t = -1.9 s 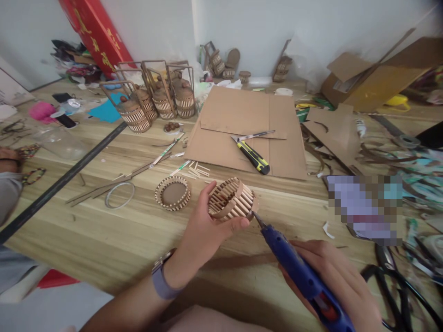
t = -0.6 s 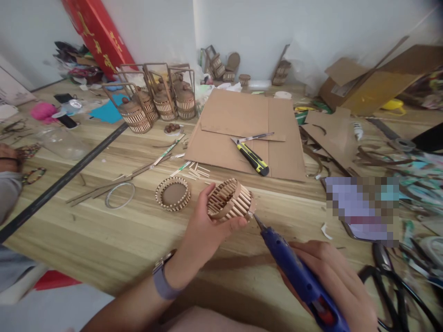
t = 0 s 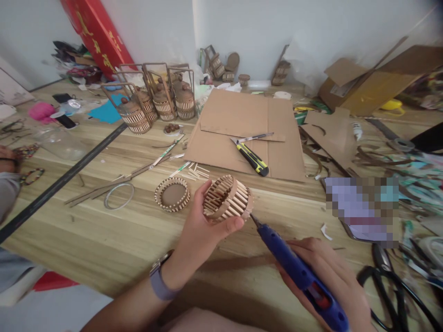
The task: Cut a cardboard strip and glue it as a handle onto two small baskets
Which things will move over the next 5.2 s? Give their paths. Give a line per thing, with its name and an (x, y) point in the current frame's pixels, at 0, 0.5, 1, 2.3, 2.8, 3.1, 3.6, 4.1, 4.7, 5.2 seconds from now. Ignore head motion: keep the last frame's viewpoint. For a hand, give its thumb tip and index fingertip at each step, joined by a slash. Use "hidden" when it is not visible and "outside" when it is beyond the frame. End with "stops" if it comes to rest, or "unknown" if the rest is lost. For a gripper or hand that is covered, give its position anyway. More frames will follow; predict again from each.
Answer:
blue hot glue gun: (300, 272) (320, 229) (302, 229) (333, 234) (330, 236) (323, 235) (308, 257) (308, 255) (306, 254) (313, 251)
small round stick-and-cardboard basket: (226, 200) (247, 217) (256, 225) (241, 224) (239, 228) stops
small round stick-and-cardboard basket: (172, 195) (172, 195) (172, 195) (172, 195) (173, 195) (175, 194) (222, 196) (226, 196) stops
left hand: (243, 216)/(213, 182) (262, 239)/(227, 193) (273, 249)/(233, 196) (243, 248)/(236, 200) (178, 211)/(179, 195) (173, 209)/(174, 208) (220, 215)/(220, 209) (227, 219)/(225, 215) stops
right hand: (285, 260)/(281, 255) (288, 235)/(290, 224) (274, 235)/(274, 220) (296, 228)/(304, 222) (294, 231)/(301, 227) (289, 233)/(296, 230) (283, 257)/(273, 256) (285, 256)/(275, 258) (283, 254)/(275, 260) (292, 255)/(283, 259)

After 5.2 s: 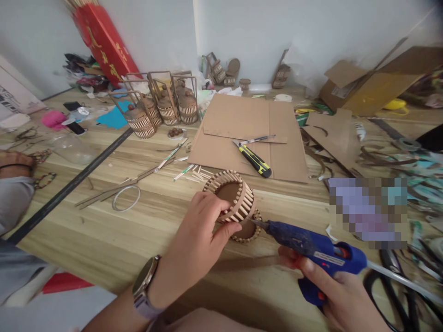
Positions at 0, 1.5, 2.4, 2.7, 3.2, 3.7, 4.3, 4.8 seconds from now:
blue hot glue gun: (317, 250) (304, 242) (308, 243) (308, 243) (309, 243) (310, 245) (308, 240) (319, 221)
small round stick-and-cardboard basket: (230, 196) (230, 196) (230, 197) (230, 196) (230, 197) (230, 197) (229, 196) (251, 208)
left hand: (232, 219)/(230, 215) (235, 221)/(237, 221) (237, 222)/(237, 222) (237, 222)/(237, 222) (236, 222)/(238, 222) (236, 222)/(239, 223) (232, 219)/(233, 216) (252, 231)/(256, 227)
right hand: (296, 253)/(287, 259) (295, 245)/(289, 261) (297, 248)/(294, 266) (297, 246)/(297, 268) (295, 247)/(293, 268) (293, 248)/(290, 265) (292, 243)/(285, 252) (278, 229)/(275, 215)

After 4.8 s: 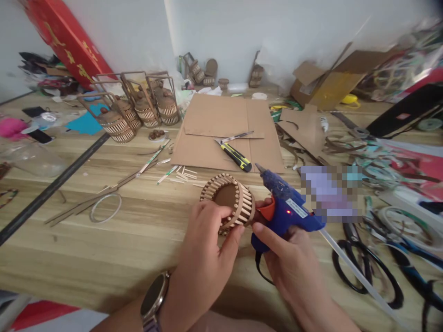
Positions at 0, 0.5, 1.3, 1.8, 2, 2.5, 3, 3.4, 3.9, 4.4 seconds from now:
blue hot glue gun: (287, 206) (288, 207) (276, 208) (269, 208) (270, 207) (267, 208) (269, 207) (299, 225) (268, 248) (263, 248)
small round stick-and-cardboard basket: (228, 201) (230, 204) (235, 213) (230, 213) (230, 214) (227, 223) (223, 220) (210, 203) stops
left hand: (231, 223)/(234, 219) (238, 228)/(244, 222) (241, 253)/(199, 174) (243, 252)/(208, 178) (245, 252)/(204, 178) (239, 268)/(217, 184) (230, 252)/(215, 186) (223, 220)/(198, 178) (220, 210)/(192, 176) (223, 214)/(194, 178)

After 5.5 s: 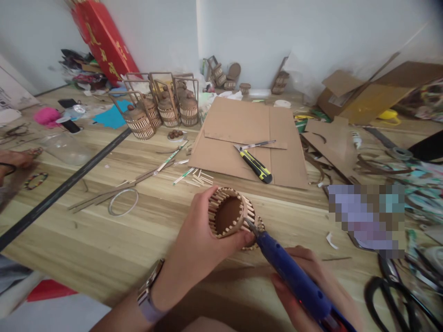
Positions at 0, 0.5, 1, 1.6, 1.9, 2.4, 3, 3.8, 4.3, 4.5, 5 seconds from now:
blue hot glue gun: (298, 279) (298, 280) (320, 268) (276, 256) (265, 254) (289, 239) (320, 236) (324, 231) (316, 234) (315, 249) (293, 251)
small round stick-and-cardboard basket: (252, 234) (252, 234) (252, 234) (252, 234) (252, 234) (252, 234) (252, 234) (252, 215) (250, 218) (250, 217) (246, 217)
small round stick-and-cardboard basket: (230, 213) (230, 214) (201, 214) (188, 218) (188, 212) (198, 205) (202, 197) stops
left hand: (248, 231)/(218, 188) (249, 231)/(219, 188) (206, 232)/(203, 188) (190, 232)/(191, 231) (184, 226)/(190, 229) (184, 216)/(193, 221) (183, 203)/(197, 203) (237, 222)/(247, 222) (239, 226)/(251, 219) (240, 229)/(250, 221) (234, 227)/(247, 217)
right hand: (275, 276)/(275, 267) (275, 274)/(275, 269) (284, 260)/(283, 253) (258, 259)/(254, 252) (248, 258)/(245, 250) (267, 243)/(261, 239) (293, 232)/(283, 232) (301, 230)/(291, 226) (295, 237)/(289, 233) (298, 256)/(294, 251) (282, 258)/(277, 247)

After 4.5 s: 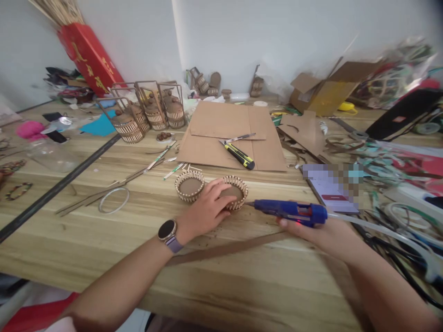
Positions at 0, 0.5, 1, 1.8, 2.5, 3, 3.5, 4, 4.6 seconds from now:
blue hot glue gun: (291, 212) (275, 220) (268, 222) (270, 224) (272, 223) (275, 223) (278, 223) stops
left hand: (228, 210)/(236, 201) (223, 209)/(233, 198) (225, 212)/(233, 191) (230, 212)/(227, 173) (233, 214)/(222, 168) (236, 213)/(221, 168) stops
right hand: (277, 220)/(276, 220) (265, 226)/(262, 221) (258, 225)/(257, 219) (261, 229)/(257, 219) (262, 228)/(260, 223) (264, 226)/(267, 228) (267, 225)/(270, 230) (266, 224)/(271, 231) (266, 224)/(276, 234)

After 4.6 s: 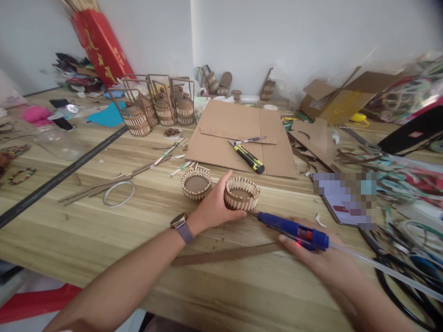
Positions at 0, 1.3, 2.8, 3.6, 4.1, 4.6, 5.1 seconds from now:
blue hot glue gun: (293, 231) (294, 231) (298, 229) (297, 229) (303, 228) stops
right hand: (279, 231)/(289, 243) (280, 230)/(287, 240) (281, 230)/(289, 238) (280, 229)/(287, 236) (282, 227)/(289, 234) (280, 227)/(285, 232) (283, 226)/(291, 238)

